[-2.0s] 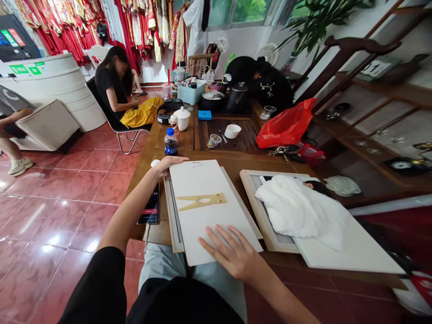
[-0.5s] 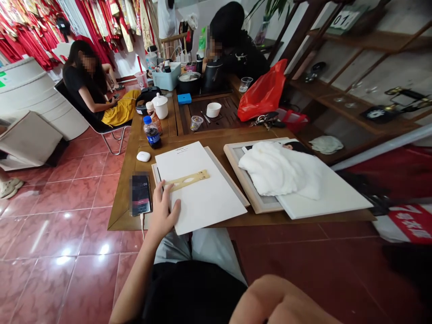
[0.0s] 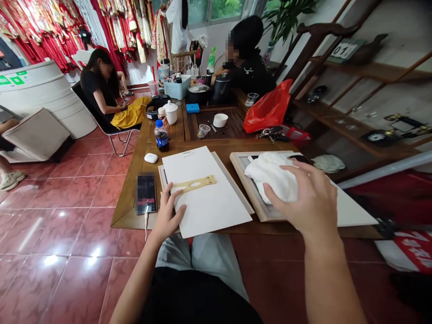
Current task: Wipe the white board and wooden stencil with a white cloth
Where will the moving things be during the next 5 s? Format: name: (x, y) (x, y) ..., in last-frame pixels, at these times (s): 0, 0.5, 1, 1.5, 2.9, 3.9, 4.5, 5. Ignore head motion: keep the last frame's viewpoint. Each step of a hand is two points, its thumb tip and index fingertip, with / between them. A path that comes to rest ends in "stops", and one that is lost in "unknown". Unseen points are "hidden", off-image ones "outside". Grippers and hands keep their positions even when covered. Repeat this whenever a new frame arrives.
white cloth: (273, 178) (289, 171) (235, 206) (210, 208) (228, 204) (213, 206) (227, 190) (209, 186)
right hand: (265, 186)/(278, 168) (275, 180)/(294, 159) (212, 225)/(211, 199) (194, 242)/(181, 216) (203, 223)/(200, 201) (193, 234)/(185, 209) (201, 198)/(203, 182) (196, 206)/(187, 186)

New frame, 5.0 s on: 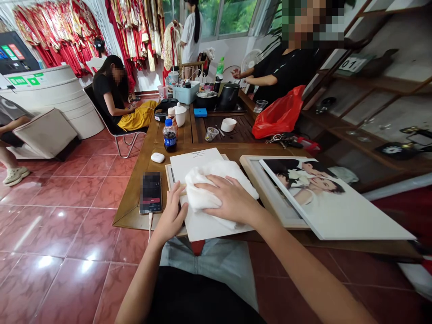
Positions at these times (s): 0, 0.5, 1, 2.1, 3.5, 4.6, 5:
white cloth: (217, 187) (218, 172) (201, 164) (213, 159) (236, 192) (243, 203) (232, 200)
left hand: (186, 204)/(187, 188) (185, 204)/(193, 194) stops
right hand: (204, 207)/(195, 186) (201, 182)/(200, 166) (191, 183)/(183, 165) (205, 171)/(197, 157) (233, 222)/(218, 199) (226, 228)/(220, 205) (209, 228)/(203, 205)

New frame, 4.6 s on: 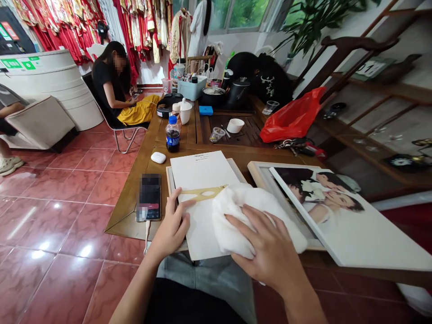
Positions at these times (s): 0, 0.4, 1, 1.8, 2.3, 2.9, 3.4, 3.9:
white cloth: (254, 219) (240, 214) (227, 209) (221, 193) (226, 179) (214, 171) (205, 165) (212, 162)
right hand: (232, 244)/(226, 217) (213, 244)/(207, 216) (206, 236)/(199, 210) (204, 216)/(196, 192) (211, 187)/(209, 170) (197, 185)/(192, 167) (184, 177)/(182, 160) (192, 175)/(190, 159)

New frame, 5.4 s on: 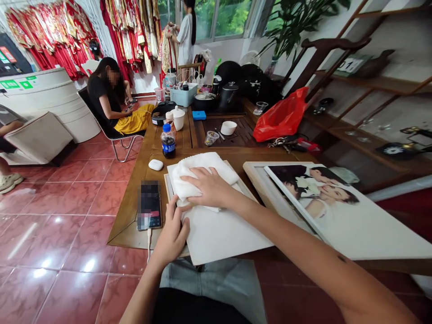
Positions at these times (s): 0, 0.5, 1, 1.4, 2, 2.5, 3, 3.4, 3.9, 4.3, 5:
white cloth: (203, 178) (228, 183) (214, 188) (219, 188) (237, 215) (225, 223) (250, 217) (236, 223) (239, 224) (247, 219) (252, 220)
left hand: (186, 218)/(192, 207) (187, 218)/(193, 209) (187, 218)/(192, 210) (187, 218)/(190, 210) (187, 219)/(191, 205) (187, 220)/(192, 205) (186, 220)/(191, 206) (184, 218)/(191, 205) (188, 210)/(190, 192) stops
right hand: (188, 197)/(181, 177) (217, 196)/(212, 177) (202, 215)/(191, 192) (209, 213)/(197, 191) (229, 256)/(212, 226) (213, 266)/(201, 233) (232, 243)/(224, 217) (220, 258)/(208, 231) (223, 254)/(212, 226) (227, 248)/(219, 221) (231, 249)/(223, 223)

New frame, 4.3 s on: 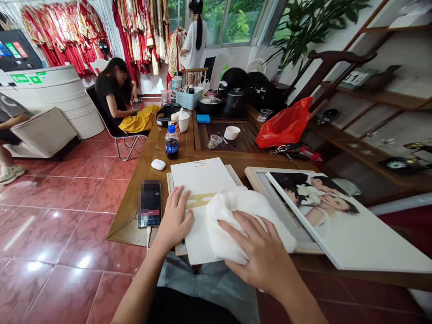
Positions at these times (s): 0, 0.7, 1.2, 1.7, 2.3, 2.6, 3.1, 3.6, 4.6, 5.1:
white cloth: (247, 222) (251, 224) (254, 225) (232, 227) (231, 226) (249, 221) (244, 222) (242, 222) (226, 225) (244, 226)
left hand: (188, 210)/(192, 193) (189, 208)/(193, 193) (188, 208)/(193, 193) (189, 207)/(192, 193) (189, 207)/(191, 193) (188, 207)/(191, 193) (193, 192)/(190, 190) (194, 182)/(194, 172) (196, 189)/(194, 173) (195, 189)/(193, 174)
right hand: (226, 250)/(219, 222) (229, 251)/(222, 224) (231, 251)/(224, 224) (207, 261)/(204, 230) (204, 259)/(201, 229) (220, 241)/(217, 217) (218, 242)/(214, 218) (215, 246)/(210, 221) (203, 258)/(197, 228) (220, 252)/(215, 225)

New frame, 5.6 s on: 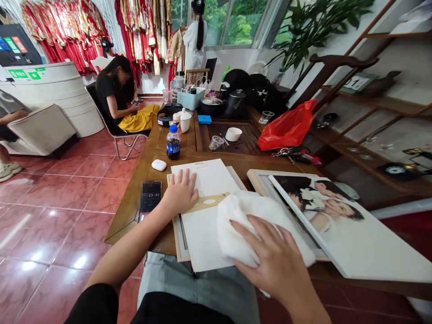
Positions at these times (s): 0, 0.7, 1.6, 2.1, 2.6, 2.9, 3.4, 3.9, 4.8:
white cloth: (261, 228) (255, 228) (255, 225) (226, 185) (221, 181) (222, 177) (219, 171) (213, 167) (228, 202)
left hand: (196, 190)/(194, 175) (195, 190)/(193, 174) (195, 190)/(194, 175) (209, 202)/(196, 178) (212, 218)/(195, 177) (212, 219)/(196, 177) (213, 217)/(197, 177) (212, 216)/(195, 177) (209, 214)/(195, 177)
right hand: (235, 250)/(230, 224) (226, 253)/(222, 226) (231, 248)/(228, 221) (216, 191)/(213, 174) (211, 192)/(204, 174) (210, 189)/(206, 171) (207, 177)/(205, 163) (203, 176)/(199, 162) (230, 227)/(214, 205)

